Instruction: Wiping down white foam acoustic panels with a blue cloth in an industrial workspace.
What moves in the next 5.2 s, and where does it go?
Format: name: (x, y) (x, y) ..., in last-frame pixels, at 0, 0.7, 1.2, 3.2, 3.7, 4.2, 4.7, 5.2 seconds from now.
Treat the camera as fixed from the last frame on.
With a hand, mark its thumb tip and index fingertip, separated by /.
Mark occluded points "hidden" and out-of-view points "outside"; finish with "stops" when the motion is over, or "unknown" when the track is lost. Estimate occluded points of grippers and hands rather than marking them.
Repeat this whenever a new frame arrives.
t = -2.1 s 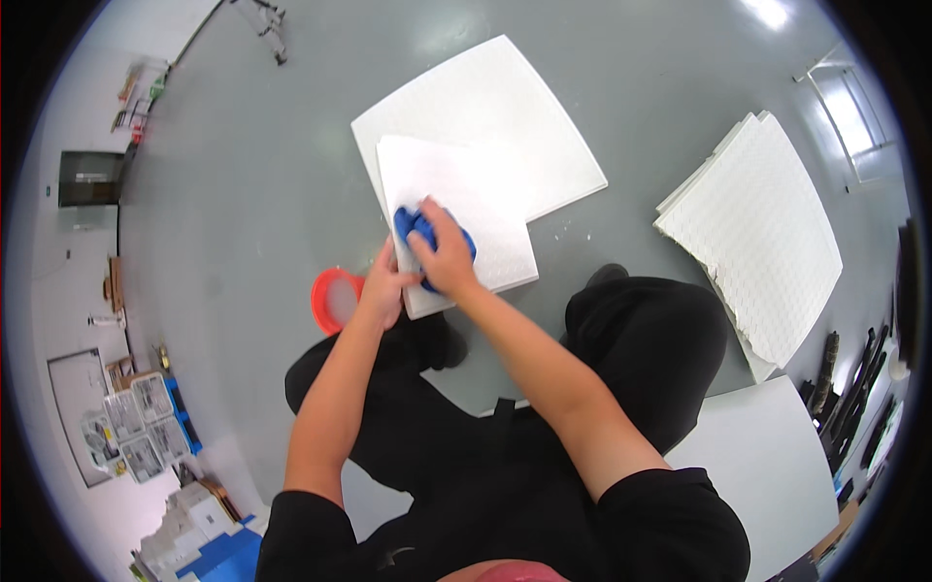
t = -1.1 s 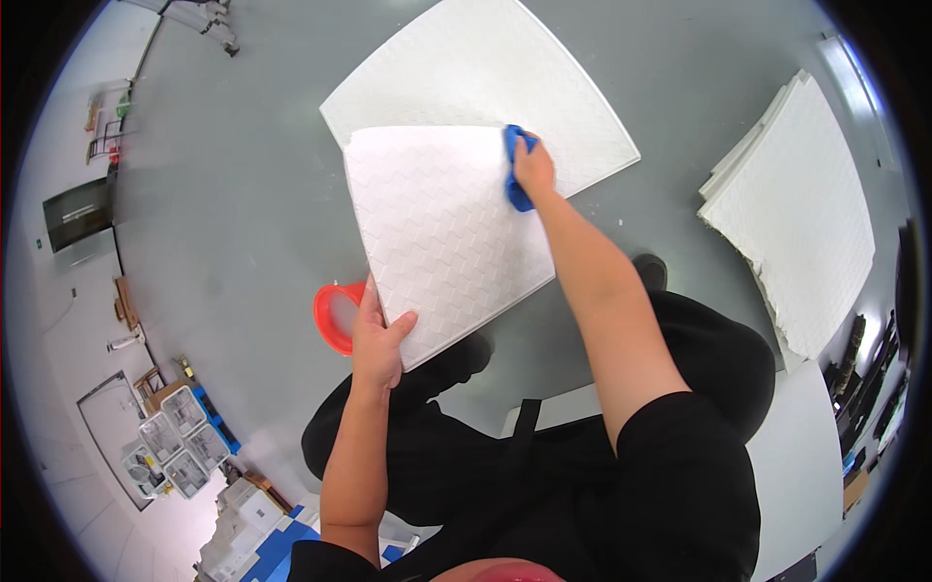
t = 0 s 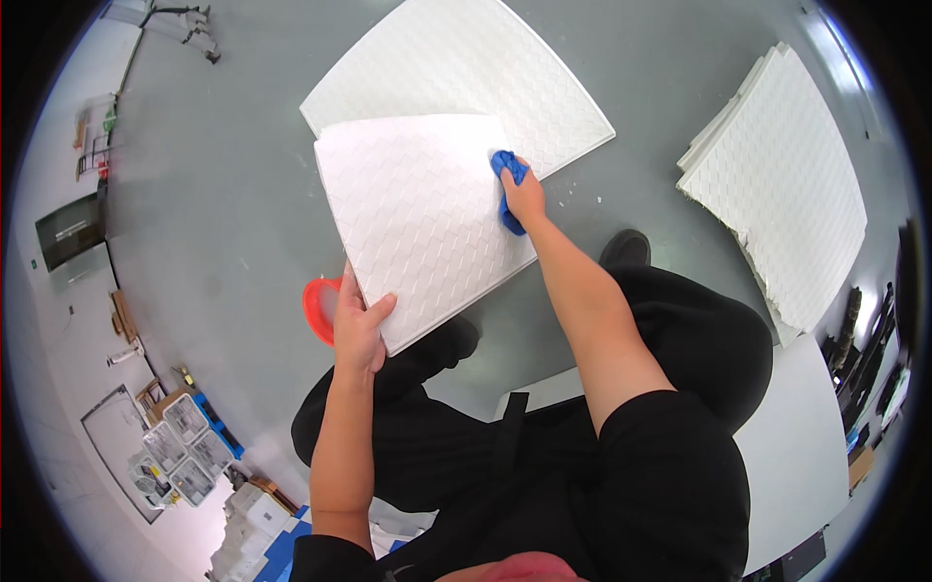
blue cloth: (508, 189) (424, 227) (478, 240) (469, 211) (486, 229) (513, 274) (502, 264) (491, 245)
small white foam panel: (422, 215) (437, 219) (432, 215) (432, 222) (428, 229) (398, 192) (405, 191) (422, 161)
left hand: (397, 297)/(365, 246) (353, 257)/(377, 237) (361, 258)/(363, 242) (393, 274)/(378, 241) (399, 282)/(376, 243) (370, 258)/(340, 224) (380, 265)/(351, 228) (325, 257)/(310, 244)
right hand: (504, 169)/(517, 158) (420, 232)/(425, 201) (468, 244)/(479, 223) (465, 191)/(455, 175) (486, 201)/(494, 188) (524, 217)/(490, 245) (492, 206)/(499, 236) (486, 191)/(483, 213)

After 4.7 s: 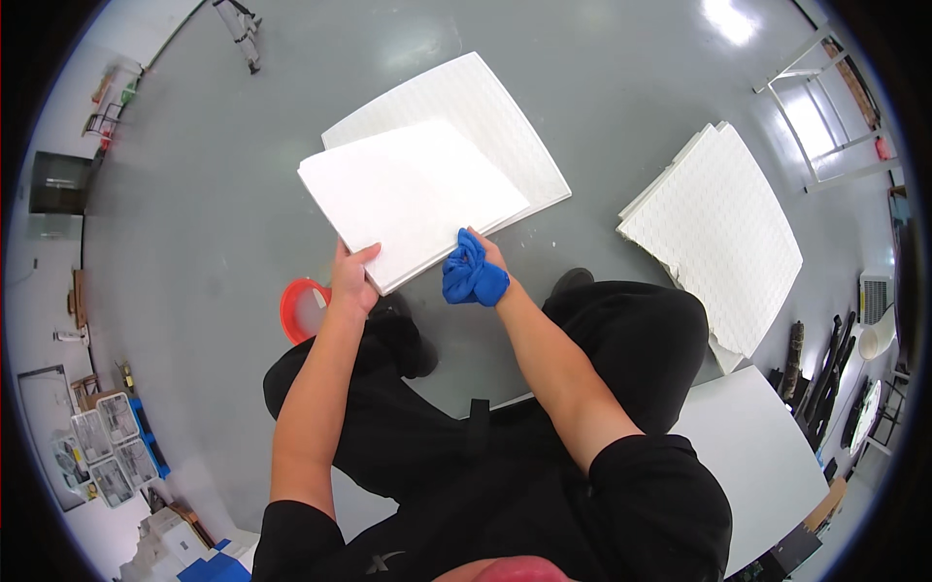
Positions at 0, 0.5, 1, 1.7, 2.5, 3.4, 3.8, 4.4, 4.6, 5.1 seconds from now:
blue cloth: (472, 272) (463, 261) (474, 242) (483, 253) (582, 155) (621, 277) (618, 263) (651, 263) (654, 270) (703, 328)
small white foam panel: (411, 196) (424, 185) (456, 175) (465, 183) (477, 183) stops
left hand: (379, 247)/(360, 220) (335, 233)/(319, 229) (326, 209)/(313, 194) (324, 212)/(324, 198) (348, 178)/(354, 161) (418, 228)/(416, 215) (421, 244)/(420, 231) (640, 193)/(632, 192) (657, 193)/(654, 204) (685, 202)/(679, 211)
right hand: (470, 226)/(473, 247) (465, 218)/(461, 234) (471, 211)/(468, 223) (477, 223)/(475, 233) (568, 121)/(562, 130) (643, 261)/(635, 260) (646, 251)/(636, 245) (677, 243)/(666, 242) (678, 246)/(666, 247) (734, 323)/(717, 303)

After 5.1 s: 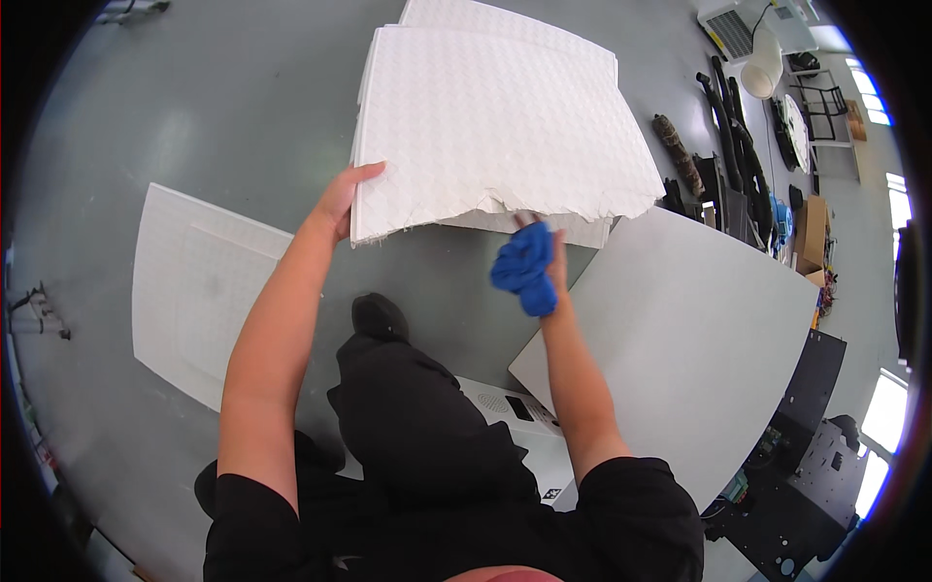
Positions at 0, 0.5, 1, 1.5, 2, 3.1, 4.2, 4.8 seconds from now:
blue cloth: (526, 266) (565, 250) (353, 248) (247, 416) (303, 438) (228, 391) (158, 430) (201, 468)
large white foam panel with ragged edge: (498, 128) (480, 106) (102, 265) (144, 509) (176, 501) (157, 566) (144, 558) (160, 574)
left hand: (385, 163)/(399, 166) (362, 155)/(388, 119) (114, 467)/(112, 404) (193, 562)/(167, 532) (214, 564)/(190, 534) (173, 545)/(162, 515) (172, 549)/(170, 520) (163, 556)/(160, 519)
right hand: (563, 228)/(524, 224) (592, 198)/(586, 235) (295, 157)/(343, 214) (200, 383)/(226, 409) (260, 405)/(275, 434) (215, 364)/(209, 358) (157, 438)/(147, 419) (207, 474)/(186, 458)

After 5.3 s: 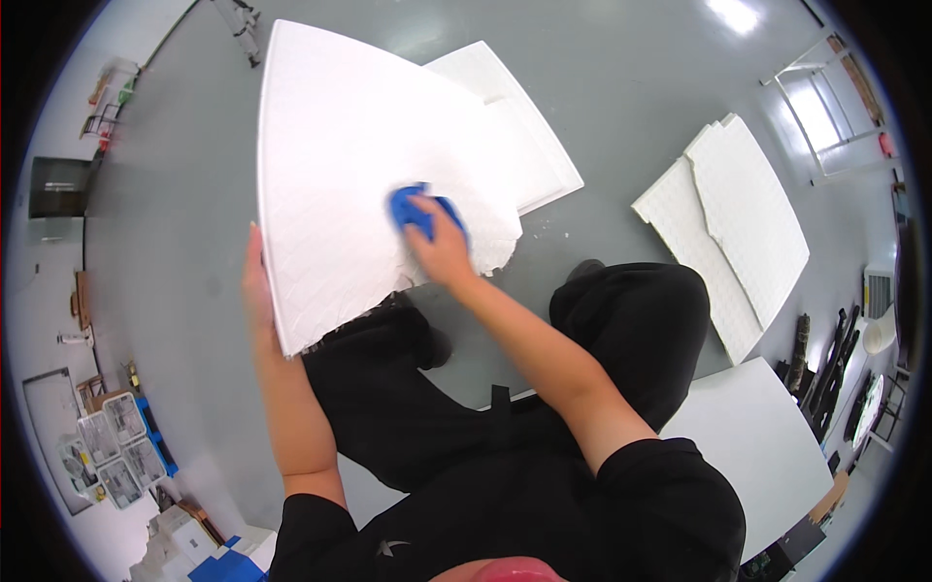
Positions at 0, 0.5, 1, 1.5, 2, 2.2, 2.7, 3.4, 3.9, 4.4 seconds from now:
blue cloth: (422, 215) (511, 229) (323, 122) (326, 81) (470, 120) (500, 169) (478, 210) (415, 216) (315, 212) (312, 212)
large white foam panel with ragged edge: (382, 172) (376, 167) (370, 166) (353, 166) (358, 173) (366, 168) (377, 165) (341, 185) stops
left hand: (250, 226)/(291, 209) (277, 245)/(279, 219) (283, 263)/(277, 225) (292, 269)/(284, 234) (284, 278)/(268, 257) (287, 275)/(271, 249) (291, 253)/(291, 206) (247, 221)/(302, 195) (243, 213)/(305, 185) (244, 211)/(307, 176)
right hand: (411, 229)/(417, 201) (505, 208)/(514, 204) (318, 131)/(315, 103) (318, 87)/(321, 62) (461, 102)/(475, 97) (492, 152)/(504, 150) (470, 194)/(481, 182) (410, 219)/(412, 191) (309, 225)/(299, 190) (309, 226)/(298, 188)

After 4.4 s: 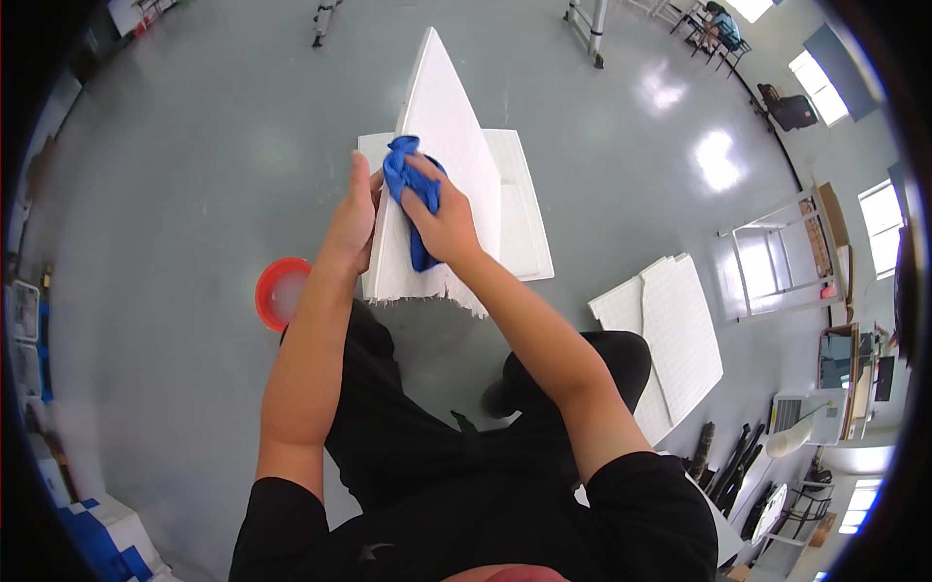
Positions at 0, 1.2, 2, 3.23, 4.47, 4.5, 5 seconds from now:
blue cloth: (414, 192) (429, 129) (456, 251) (480, 284) (477, 338) (482, 335) (487, 325)
large white foam panel with ragged edge: (443, 182) (434, 204) (437, 203) (437, 205) (445, 207) (450, 206) (400, 212)
left hand: (357, 154)/(412, 164) (401, 222)/(391, 165) (379, 229)/(381, 182) (377, 229)/(375, 178) (333, 226)/(332, 186) (333, 223)/(334, 184) (297, 227)/(303, 196)
right hand: (407, 201)/(411, 167) (421, 111)/(431, 101) (463, 238)/(468, 224) (494, 274)/(495, 270) (492, 318)/(480, 319) (496, 313)/(482, 314) (497, 295)/(489, 298)

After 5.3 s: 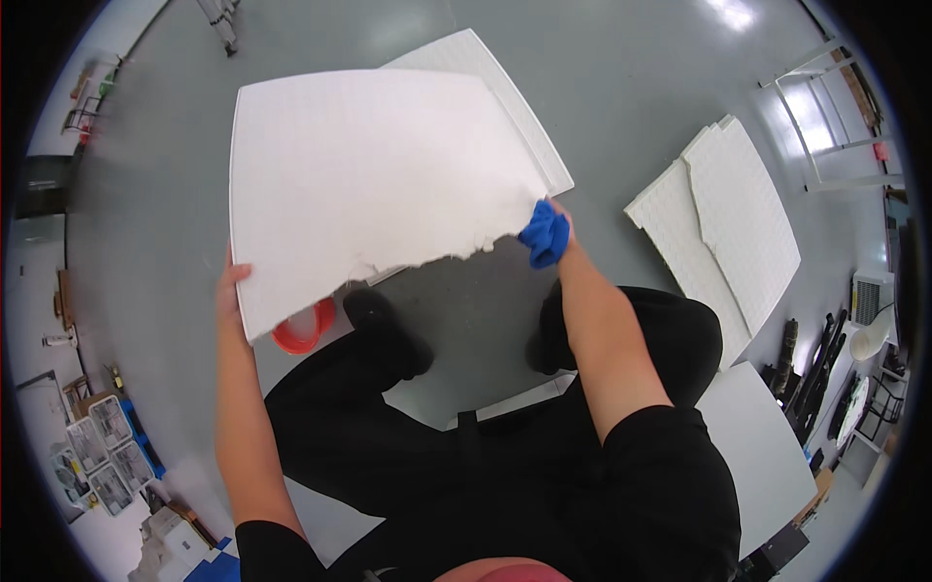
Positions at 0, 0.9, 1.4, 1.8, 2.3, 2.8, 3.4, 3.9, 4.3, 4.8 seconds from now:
blue cloth: (543, 234) (578, 202) (571, 247) (604, 206) (716, 290) (673, 262) (691, 238) (708, 251) (737, 239) (741, 252)
large white foam panel with ragged edge: (382, 175) (433, 159) (447, 170) (453, 161) stops
white foam panel with broken diagonal edge: (741, 221) (741, 221) (741, 221) (741, 221) (741, 221) (741, 221) (746, 226) (751, 225) (764, 216) (740, 201)
left hand: (253, 272)/(258, 231) (328, 252)/(329, 224) (356, 255)/(365, 246) (360, 246)/(360, 241) (381, 224)/(385, 204) (371, 258)/(381, 239) (387, 262)/(398, 245) (394, 275)/(404, 258) (405, 276)/(416, 258) (466, 239)/(470, 215)
right hand: (548, 196)/(548, 208) (578, 166)/(584, 180) (575, 210)/(564, 219) (607, 162)/(597, 175) (735, 261)/(728, 263) (697, 255)/(691, 248) (718, 243)/(711, 230) (738, 242)/(726, 238) (756, 231)/(749, 223) (765, 234)/(753, 227)

